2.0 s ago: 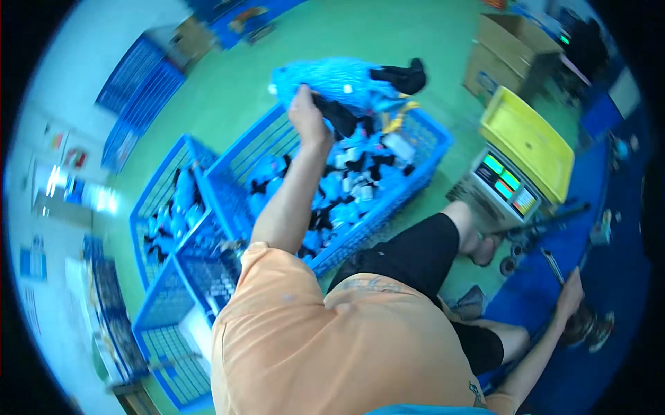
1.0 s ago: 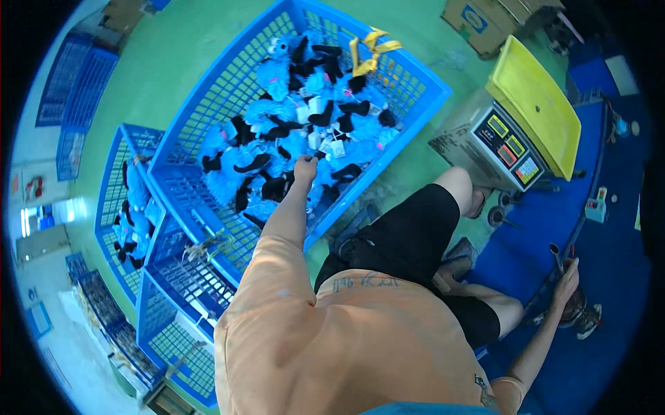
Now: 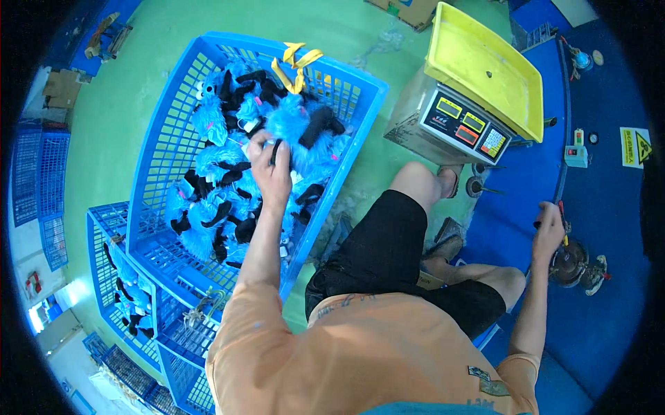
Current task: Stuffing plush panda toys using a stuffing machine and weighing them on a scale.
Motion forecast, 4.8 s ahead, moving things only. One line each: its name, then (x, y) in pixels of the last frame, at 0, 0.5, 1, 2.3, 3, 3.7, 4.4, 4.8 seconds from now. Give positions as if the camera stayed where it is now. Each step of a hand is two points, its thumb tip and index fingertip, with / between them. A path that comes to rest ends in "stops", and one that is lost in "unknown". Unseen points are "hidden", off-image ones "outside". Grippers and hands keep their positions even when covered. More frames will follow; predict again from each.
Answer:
blue furry plush toy with black limbs: (292, 124) (450, 158) (484, 184) (530, 200) (562, 243) (549, 237) (558, 246) (560, 247)
left hand: (280, 143)/(282, 139) (404, 155)/(418, 157) (466, 192)/(469, 201) (503, 215)/(507, 202) (524, 219)/(528, 206) (511, 204)/(511, 193) (517, 219)/(517, 215) (527, 215)/(524, 209)
right hand: (546, 208)/(539, 207) (449, 211)/(455, 204) (503, 206)/(508, 198) (553, 199)/(554, 200) (540, 230)/(547, 228) (524, 220)/(534, 215) (537, 230)/(542, 227) (538, 230)/(544, 228)

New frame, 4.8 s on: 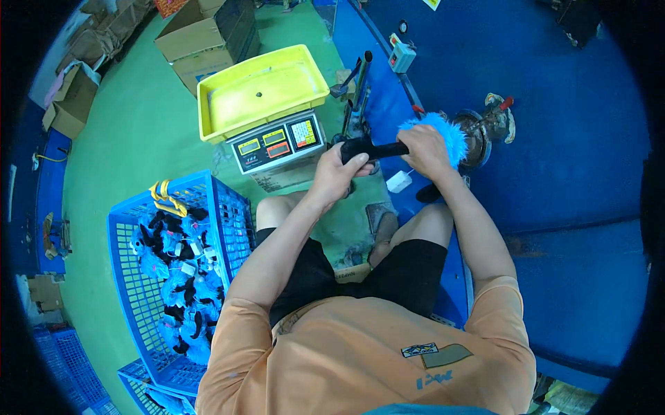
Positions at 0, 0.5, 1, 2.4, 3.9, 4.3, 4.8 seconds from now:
blue furry plush toy with black limbs: (439, 139) (419, 144) (398, 146) (393, 151) (396, 155) (372, 158) (378, 157)
left hand: (359, 156)/(358, 153) (328, 163)/(327, 162) (293, 187)/(301, 182) (356, 173)/(359, 172) (303, 170)/(309, 171) (295, 187)/(302, 181) (351, 160)/(343, 142)
right hand: (404, 150)/(404, 144) (380, 156)/(380, 148) (355, 161)/(353, 154) (360, 157)/(362, 145) (357, 163)/(367, 151) (331, 164)/(344, 152) (387, 116)/(399, 124)

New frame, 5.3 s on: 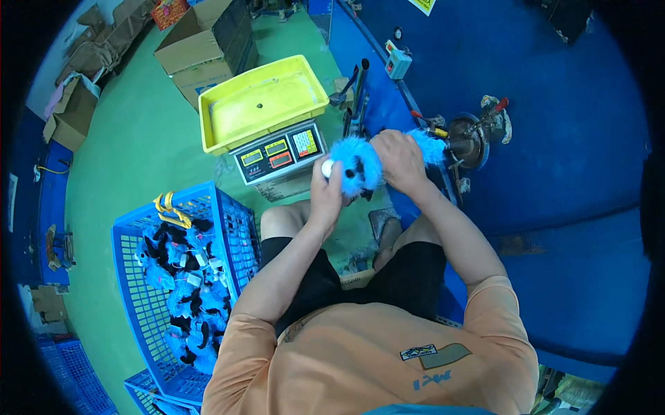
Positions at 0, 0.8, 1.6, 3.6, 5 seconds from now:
blue furry plush toy with black limbs: (369, 164) (369, 168) (364, 160) (379, 152) (360, 163)
left hand: (340, 166)/(338, 160) (343, 186)/(340, 178) (336, 165)/(328, 142) (357, 158)/(341, 141) (339, 169)/(324, 157)
right hand: (372, 156)/(378, 148) (371, 154)/(374, 149) (365, 158)/(368, 144) (396, 126)/(404, 134) (385, 126)/(394, 134)

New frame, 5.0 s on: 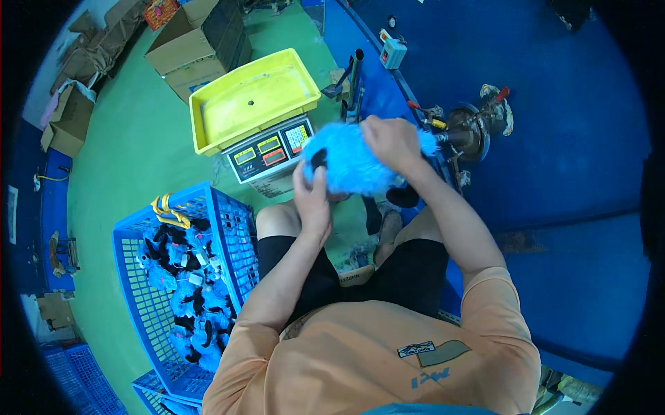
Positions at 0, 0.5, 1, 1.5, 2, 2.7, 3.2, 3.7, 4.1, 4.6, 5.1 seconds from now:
blue furry plush toy with black limbs: (355, 159) (353, 158) (332, 161) (333, 158) (328, 162) (320, 157) (313, 158) (203, 83) (245, 105) stops
left hand: (333, 166)/(319, 153) (326, 179)/(308, 163) (340, 179)/(333, 168) (337, 178)/(337, 173) (338, 183)/(336, 180) (329, 177)/(325, 174) (319, 178)/(318, 175) (183, 104)/(197, 111) (243, 129)/(254, 133) (261, 199)/(267, 198) (228, 129)/(236, 139)
right hand: (380, 120)/(390, 127) (367, 127)/(379, 132) (343, 131)/(356, 136) (364, 133)/(376, 137) (361, 131)/(371, 136) (356, 131)/(364, 136) (348, 132)/(356, 135) (369, 136)/(378, 137) (369, 134)/(378, 136) (377, 135)/(387, 140) (381, 134)/(386, 140)

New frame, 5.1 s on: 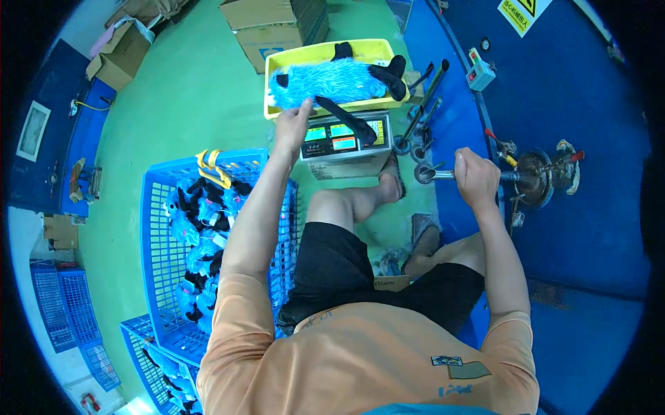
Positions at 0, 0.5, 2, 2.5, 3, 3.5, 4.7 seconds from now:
blue furry plush toy with black limbs: (327, 83) (335, 77) (371, 173) (351, 180) (383, 167) (417, 165) (355, 154)
left hand: (305, 102)/(310, 114) (323, 80)/(330, 85) (364, 185)/(375, 190) (332, 190)/(354, 193) (372, 181)/(378, 179) (435, 183)/(434, 195) (358, 177)/(359, 190)
right hand: (460, 154)/(463, 161) (456, 153)/(462, 159) (425, 178)/(434, 176) (400, 187)/(401, 186) (472, 175)/(478, 167) (469, 146)/(471, 147) (458, 152)/(459, 149)

